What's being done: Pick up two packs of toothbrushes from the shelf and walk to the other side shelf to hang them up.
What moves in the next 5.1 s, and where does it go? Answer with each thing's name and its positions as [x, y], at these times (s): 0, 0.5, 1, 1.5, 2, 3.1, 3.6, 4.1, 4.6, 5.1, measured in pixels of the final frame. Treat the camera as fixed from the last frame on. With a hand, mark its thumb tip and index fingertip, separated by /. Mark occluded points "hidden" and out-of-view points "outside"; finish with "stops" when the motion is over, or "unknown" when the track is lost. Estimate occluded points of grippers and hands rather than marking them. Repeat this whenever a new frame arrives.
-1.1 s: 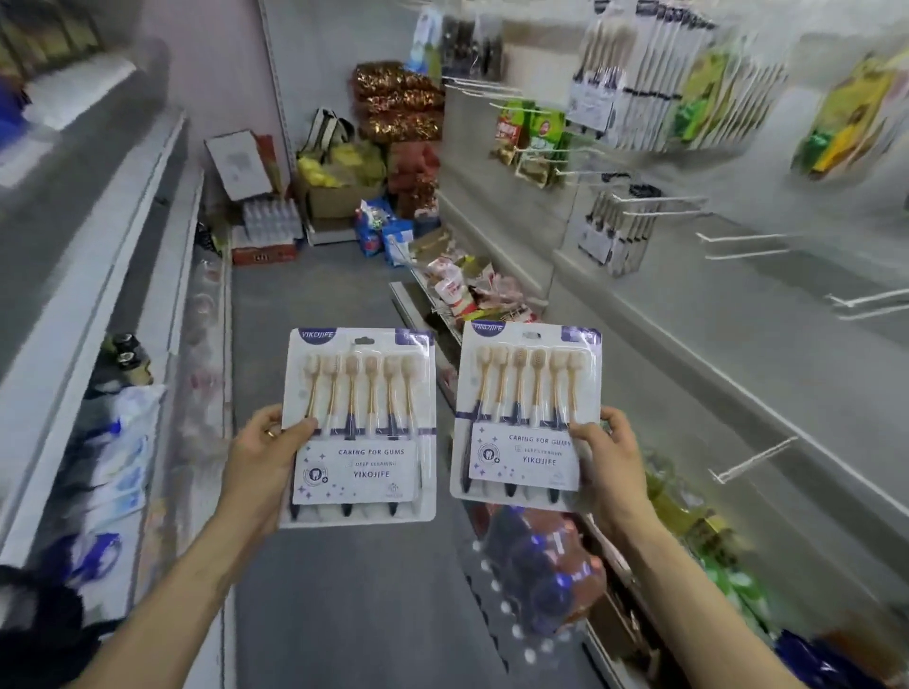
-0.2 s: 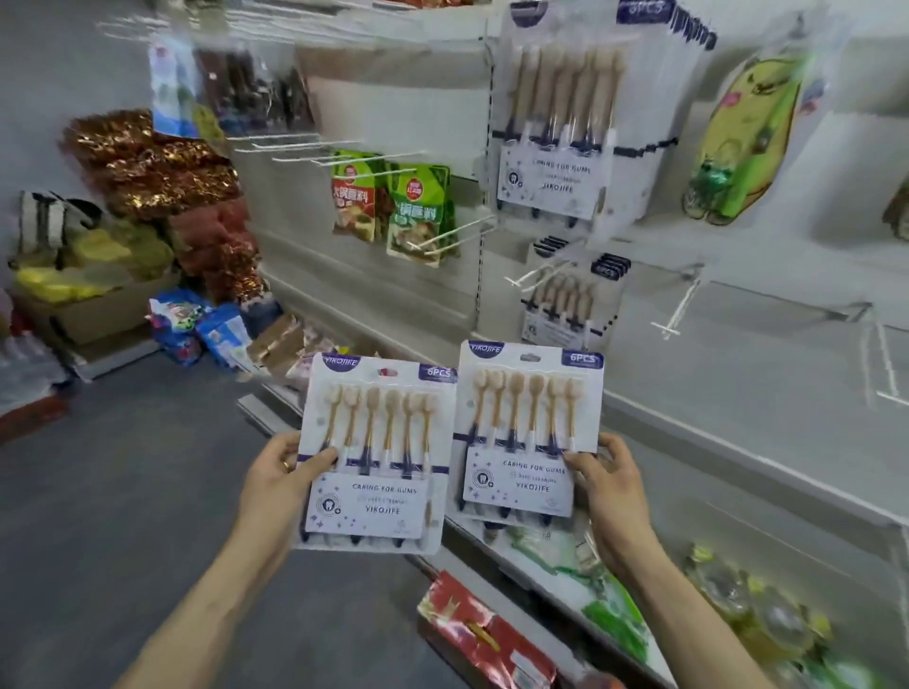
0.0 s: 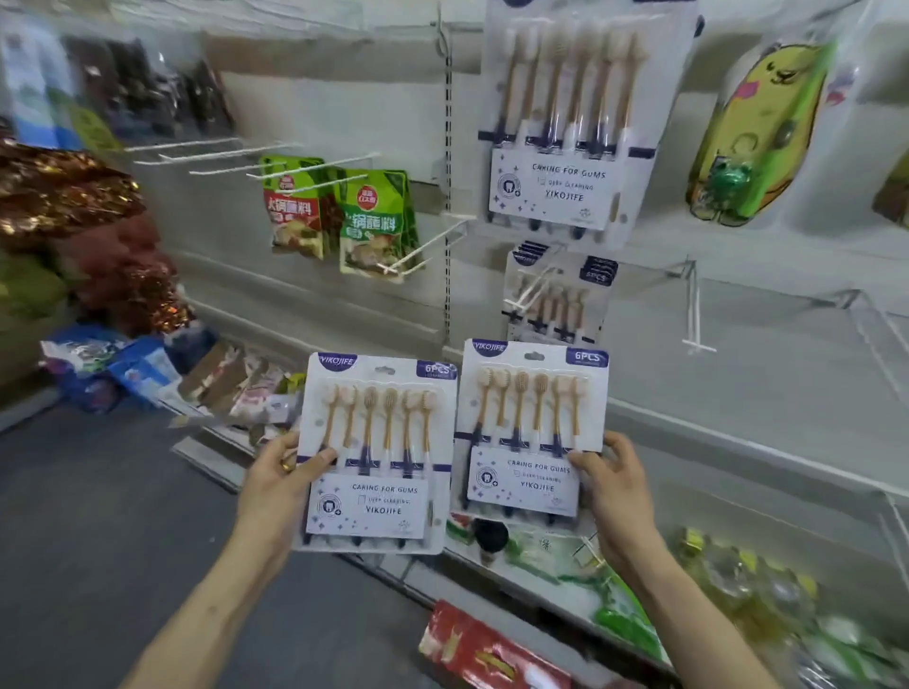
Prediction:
white six-pack of toothbrushes: [530, 432] [486, 373] [489, 359] [488, 343] [527, 309] [528, 301] [528, 301] [528, 301] hidden hidden
white six-pack of toothbrushes: [376, 452] [378, 398] [404, 398] [402, 399] [408, 398] [495, 396] [498, 383] [503, 376] [528, 337] [543, 319]
left hand: [334, 453]/[324, 439] [345, 384]/[348, 372] [375, 377]/[379, 370] [369, 382]/[376, 371] [375, 384]/[380, 375] [443, 368]/[450, 374] [446, 358]/[453, 362] [452, 352]/[457, 355] [482, 317]/[485, 325] [499, 306]/[498, 316]
right hand: [573, 457]/[579, 442] [547, 424]/[558, 414] [549, 420]/[561, 406] [542, 399]/[554, 389] [565, 351]/[572, 344] [542, 411]/[546, 400] [550, 388]/[551, 377] [556, 383]/[555, 375] [571, 348]/[566, 351] [587, 328]/[584, 343]

